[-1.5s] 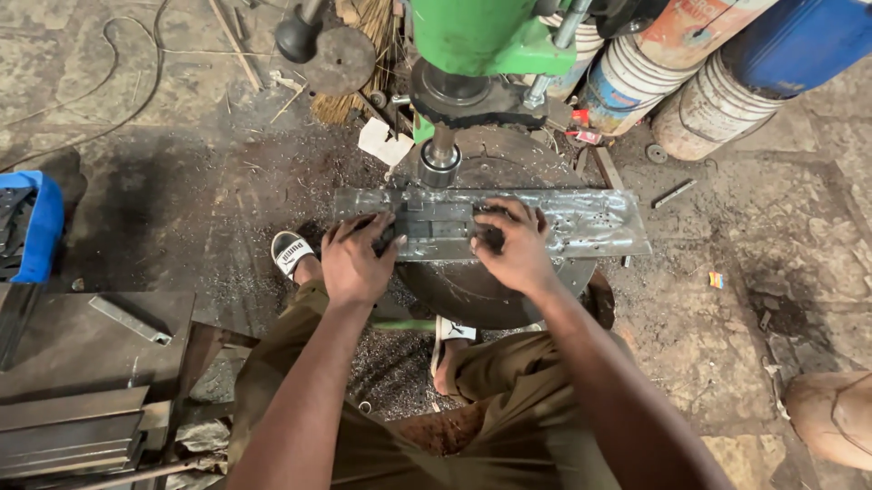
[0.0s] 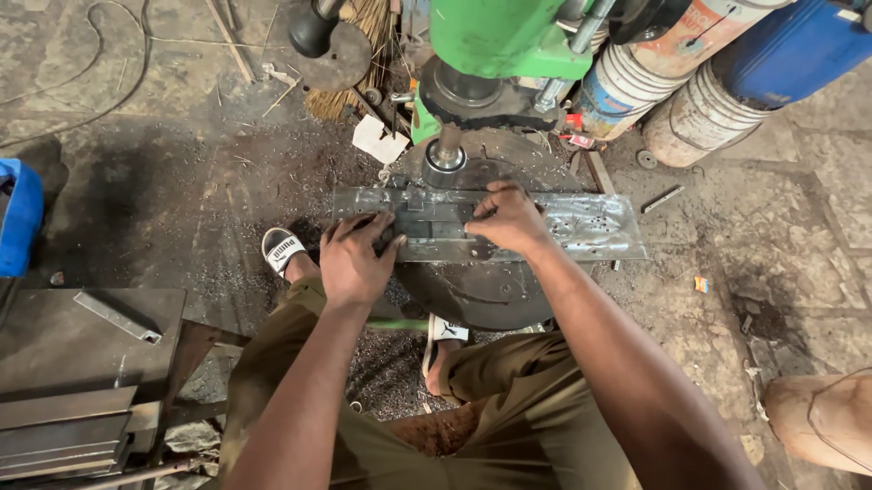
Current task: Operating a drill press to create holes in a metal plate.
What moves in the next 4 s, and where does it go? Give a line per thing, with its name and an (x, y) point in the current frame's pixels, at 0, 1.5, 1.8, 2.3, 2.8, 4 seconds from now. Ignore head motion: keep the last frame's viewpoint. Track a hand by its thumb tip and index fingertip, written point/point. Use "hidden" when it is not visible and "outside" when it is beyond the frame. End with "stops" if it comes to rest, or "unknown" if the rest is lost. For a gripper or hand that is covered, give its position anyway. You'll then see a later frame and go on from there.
right hand: (470, 229)/(479, 221) (475, 245)/(481, 222) stops

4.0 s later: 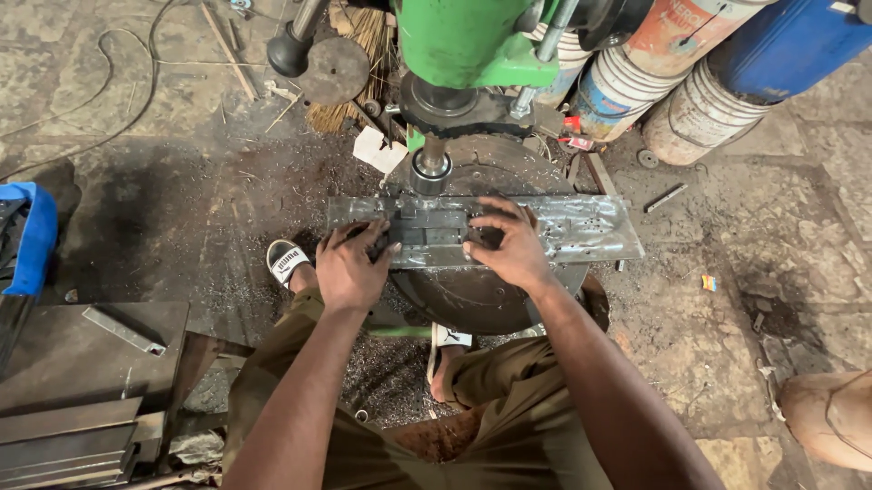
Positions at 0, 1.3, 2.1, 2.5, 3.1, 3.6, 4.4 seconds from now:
steel drill press feed lever: hidden hidden hidden (741, 21) (598, 100) (596, 81) (602, 114)
left hand: (395, 248)/(382, 219) (399, 252)/(397, 234) (400, 249)/(399, 235) (402, 246)/(397, 232) (397, 237)/(395, 222) stops

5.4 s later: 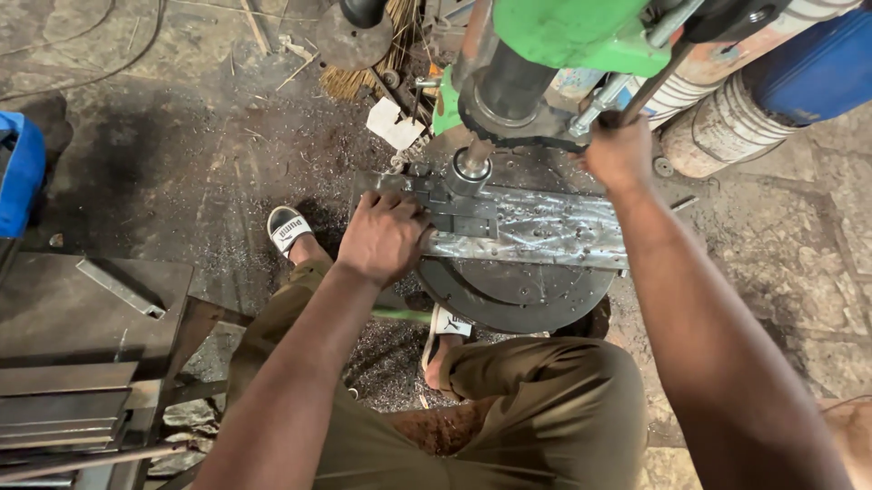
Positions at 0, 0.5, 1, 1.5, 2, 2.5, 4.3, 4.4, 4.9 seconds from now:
long scratched metal plate: (512, 225) (507, 224) (509, 225) (533, 238) (514, 235) stops
steel drill press feed lever: (651, 86) (795, 102) (812, 15) outside outside outside (761, 144) (731, 147) (650, 106)
right hand: (590, 111)/(584, 121) (783, 145)/outside outside (509, 237)/(514, 223) (491, 247)/(498, 223) (490, 250)/(496, 226) (741, 241)/(821, 147) (675, 242)/(736, 165) (586, 147)/(582, 142)

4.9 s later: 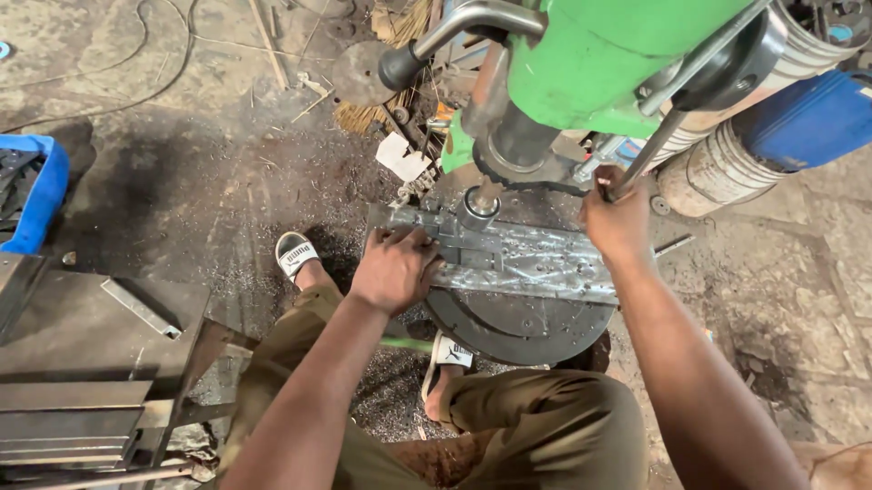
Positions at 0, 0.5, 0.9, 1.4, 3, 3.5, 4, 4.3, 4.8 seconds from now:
steel drill press feed lever: (649, 151) (637, 146) (634, 148) (656, 156) (638, 142) (725, 185) (783, 36) hidden hidden
right hand: (589, 184)/(586, 179) (594, 137)/(594, 130) (594, 147)/(592, 138) (595, 187)/(591, 177) (594, 136)/(595, 138) (720, 259)/(730, 252) (838, 100)/(838, 107) (543, 255)/(544, 242) (510, 263)/(508, 251)

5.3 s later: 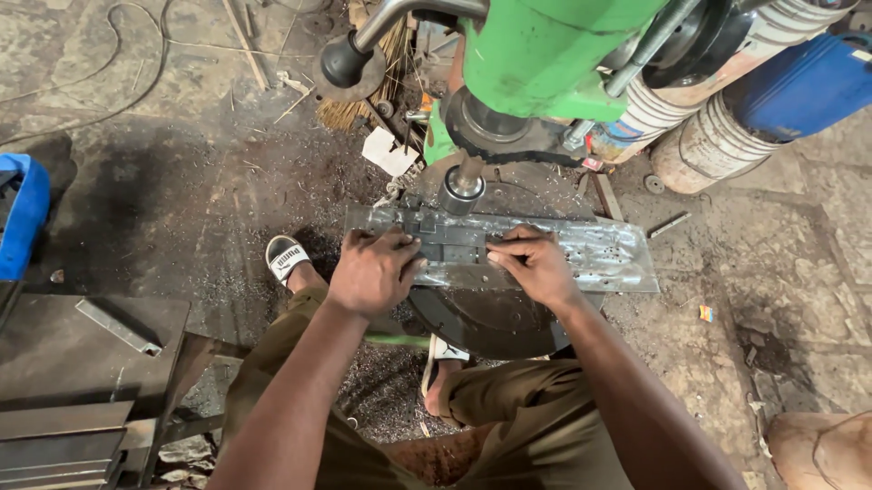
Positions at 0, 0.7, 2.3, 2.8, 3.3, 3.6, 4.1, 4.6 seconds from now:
steel drill press feed lever: hidden hidden hidden (663, 150) (647, 114) hidden hidden hidden

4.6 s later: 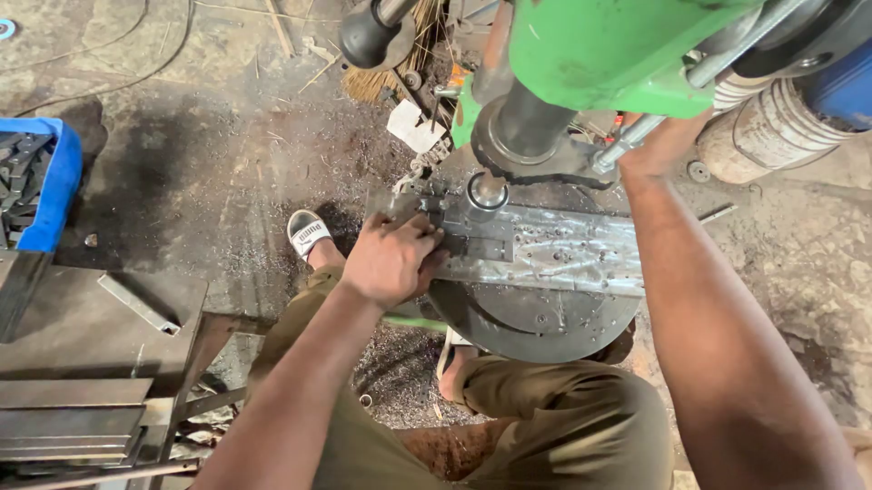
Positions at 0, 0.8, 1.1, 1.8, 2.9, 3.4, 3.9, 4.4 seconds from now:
right hand: (645, 75)/(646, 91) (663, 78)/(667, 73) (661, 83)/(679, 70) (663, 78)/(688, 66) (689, 74)/(691, 44) (685, 77)/(679, 41) (630, 146)/(641, 118) (626, 103)/(643, 75)

